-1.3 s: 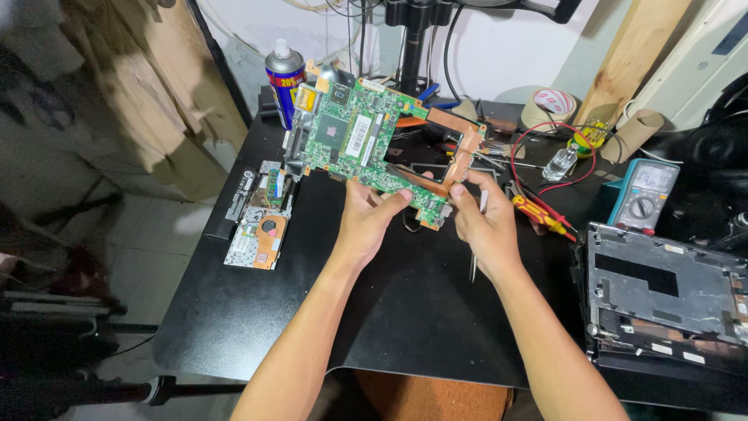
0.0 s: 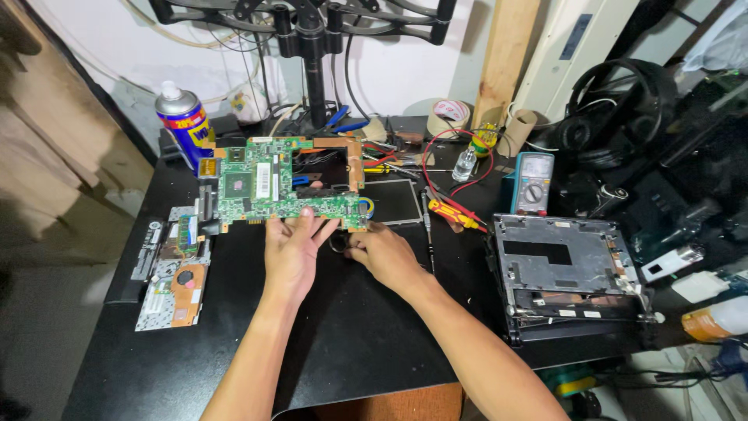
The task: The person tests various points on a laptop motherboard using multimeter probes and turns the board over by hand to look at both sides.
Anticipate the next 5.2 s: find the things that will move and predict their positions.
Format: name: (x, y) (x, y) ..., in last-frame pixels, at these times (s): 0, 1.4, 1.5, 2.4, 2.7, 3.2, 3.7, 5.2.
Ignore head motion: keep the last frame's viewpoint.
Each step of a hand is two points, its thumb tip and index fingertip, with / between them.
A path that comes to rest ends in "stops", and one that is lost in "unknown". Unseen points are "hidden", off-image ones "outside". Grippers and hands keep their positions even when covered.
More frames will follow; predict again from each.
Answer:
green laptop motherboard: (278, 184) (291, 186) (292, 187) (288, 184) (288, 183) (285, 183) (288, 180) (293, 186)
red and black multimeter probes: (430, 187) (430, 187) (430, 187) (430, 187) (430, 187) (430, 187) (430, 187) (371, 168)
left hand: (309, 209)/(307, 190) (318, 212)/(312, 200) (318, 213)/(312, 197) (317, 213)/(309, 191) (317, 211)/(311, 193) (312, 212)/(305, 196) (314, 204)/(307, 199) (308, 211)/(310, 208)
right hand: (348, 256)/(355, 249) (527, 183)/(533, 185) (526, 182)/(533, 185) (540, 176)/(544, 172) (540, 175)/(544, 173) (540, 173)/(548, 168) (456, 186)/(455, 180) (372, 175)/(366, 171)

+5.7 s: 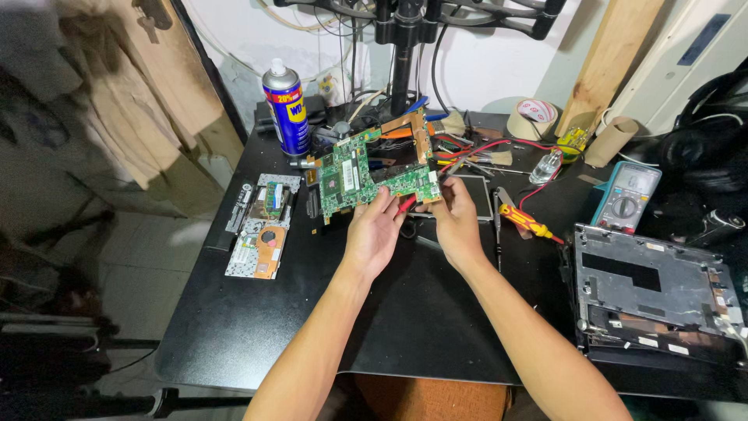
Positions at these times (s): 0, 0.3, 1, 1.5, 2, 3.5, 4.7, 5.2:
green laptop motherboard: (368, 172) (364, 173) (347, 168) (349, 167) (349, 162) (347, 160) (350, 161) (360, 166)
red and black multimeter probes: (423, 196) (423, 197) (445, 197) (438, 202) (442, 205) (442, 210) (444, 209) (436, 203)
left hand: (383, 189)/(389, 190) (380, 190)/(390, 188) (371, 185)/(373, 185) (374, 186)/(373, 190) (378, 185)/(375, 164) (374, 185)/(371, 161) (376, 187)/(375, 164) (384, 192)/(383, 170)

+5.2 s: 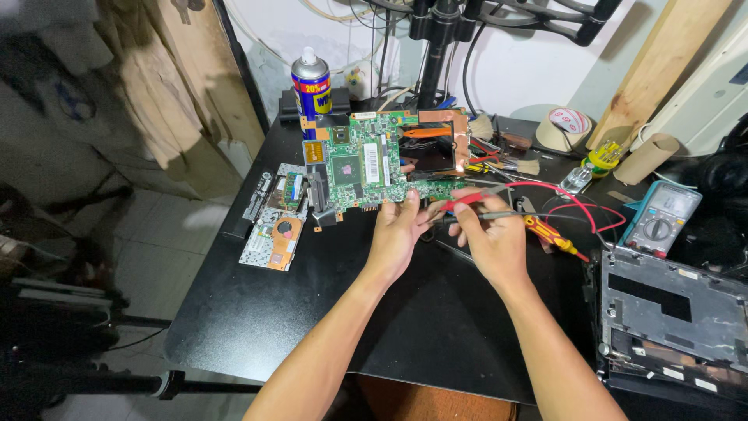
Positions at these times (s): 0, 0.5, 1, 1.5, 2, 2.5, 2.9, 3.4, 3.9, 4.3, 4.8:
green laptop motherboard: (389, 163) (378, 161) (371, 157) (380, 160) (385, 160) (383, 154) (384, 154) (385, 154) (371, 159) (384, 169) (365, 171)
red and black multimeter probes: (470, 208) (474, 212) (487, 211) (476, 226) (483, 209) (496, 204) (493, 205) (493, 208) (472, 214) (458, 209) (443, 223)
left hand: (412, 192)/(412, 169) (403, 186)/(402, 162) (396, 183)/(397, 159) (403, 186)/(403, 165) (407, 188)/(408, 166) (403, 184)/(405, 160) (405, 183)/(408, 159) (406, 184)/(409, 160) (398, 183)/(394, 159) (412, 194)/(406, 169) (396, 189)/(386, 168)
right hand: (459, 206)/(454, 193) (456, 208)/(456, 200) (470, 204)/(473, 195) (453, 221)/(443, 203) (470, 202)/(474, 188) (486, 195)/(491, 184) (482, 198)/(488, 186) (479, 200)/(484, 189) (463, 209)/(453, 206) (454, 203)/(456, 193) (428, 222)/(426, 211)

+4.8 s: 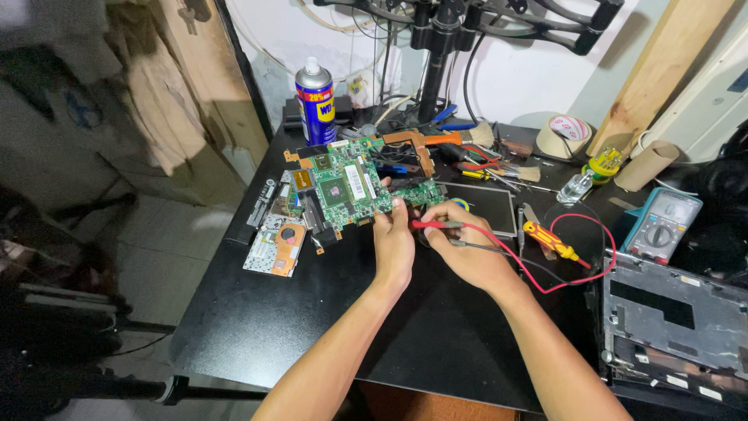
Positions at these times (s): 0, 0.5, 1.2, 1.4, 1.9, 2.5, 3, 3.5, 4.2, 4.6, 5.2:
green laptop motherboard: (368, 180) (331, 168) (329, 166) (333, 159) (327, 151) (336, 140) (337, 142) (343, 143) (338, 142) (338, 143) (331, 146)
red and black multimeter probes: (444, 232) (395, 188) (403, 194) (407, 205) (417, 199) (460, 172) (450, 175) stops
left hand: (398, 198)/(389, 178) (368, 184)/(357, 168) (359, 180)/(354, 167) (354, 174)/(362, 172) (353, 171)/(361, 161) (363, 171)/(363, 147) (365, 171)/(365, 145) (371, 175)/(367, 149) (364, 172)/(363, 147) (365, 172)/(365, 148) (359, 173)/(357, 148)
right hand: (430, 230)/(428, 219) (381, 194)/(377, 191) (404, 193)/(395, 188) (406, 206)/(395, 200) (412, 199)/(402, 193) (453, 172)/(445, 158) (445, 176)/(436, 162) (439, 181)/(432, 163) (444, 173)/(435, 162) stops

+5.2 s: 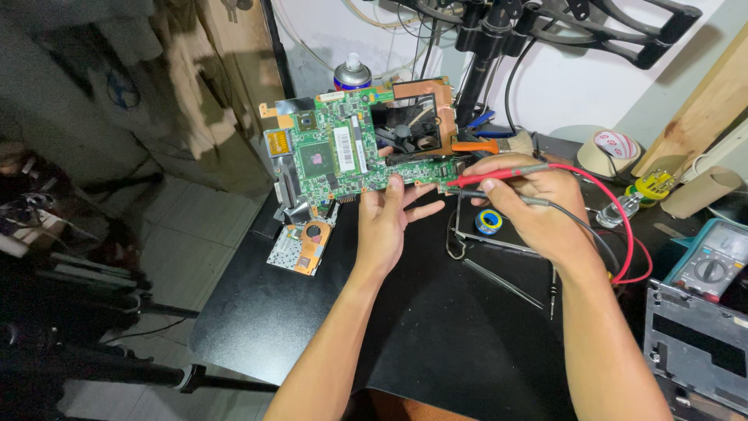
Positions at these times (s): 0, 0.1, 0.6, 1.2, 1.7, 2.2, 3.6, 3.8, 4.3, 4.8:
green laptop motherboard: (366, 145) (361, 148) (360, 164) (353, 175) (358, 165) (357, 162) (373, 146) stops
red and black multimeter probes: (493, 186) (477, 199) (437, 212) (437, 204) (430, 218) (433, 211) (490, 181) stops
left hand: (393, 176)/(392, 148) (390, 176)/(387, 148) (391, 188)/(387, 167) (380, 180)/(382, 170) (382, 178)/(394, 178) (381, 172)/(383, 160) (403, 178)/(406, 152) stops
right hand: (489, 185)/(477, 175) (479, 196)/(466, 188) (429, 216)/(420, 200) (435, 199)/(426, 195) (423, 220)/(416, 222) (428, 212)/(414, 194) (487, 177)/(481, 151) (486, 178)/(481, 152) (485, 177)/(480, 150) (478, 181)/(478, 154)

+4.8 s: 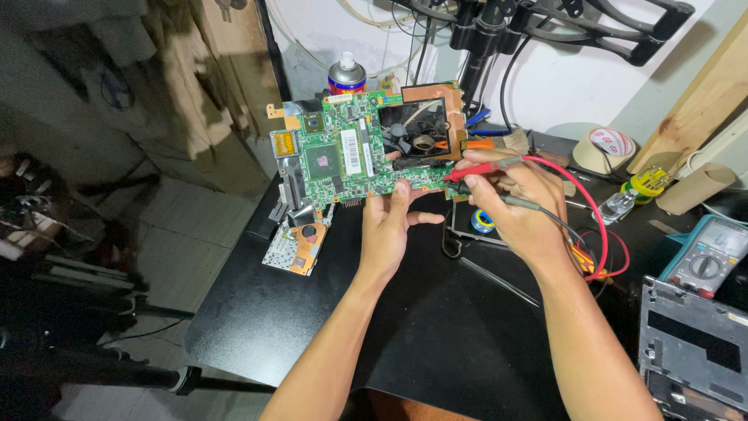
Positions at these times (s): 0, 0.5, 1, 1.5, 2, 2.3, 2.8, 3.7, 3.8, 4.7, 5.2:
green laptop motherboard: (370, 149) (368, 150) (367, 150) (358, 154) (354, 154) (357, 155) (363, 152) (365, 152) (365, 152) (364, 151) (373, 152)
left hand: (401, 182)/(396, 152) (399, 181)/(396, 153) (396, 180)/(394, 153) (402, 177)/(391, 150) (398, 176)/(382, 148) (402, 175)/(404, 156) (402, 180)/(399, 155) (405, 180)/(408, 160) (404, 180)/(409, 160) (404, 181)/(393, 154) (410, 184)/(399, 157)
right hand: (472, 181)/(471, 154) (470, 182)/(470, 157) (471, 180)/(472, 154) (473, 171)/(476, 150) (472, 172)/(475, 153) (479, 169)/(483, 151) (485, 169)/(488, 147) (481, 169)/(483, 149) (480, 170)/(483, 150) (473, 174)/(475, 154) (468, 177)/(469, 154)

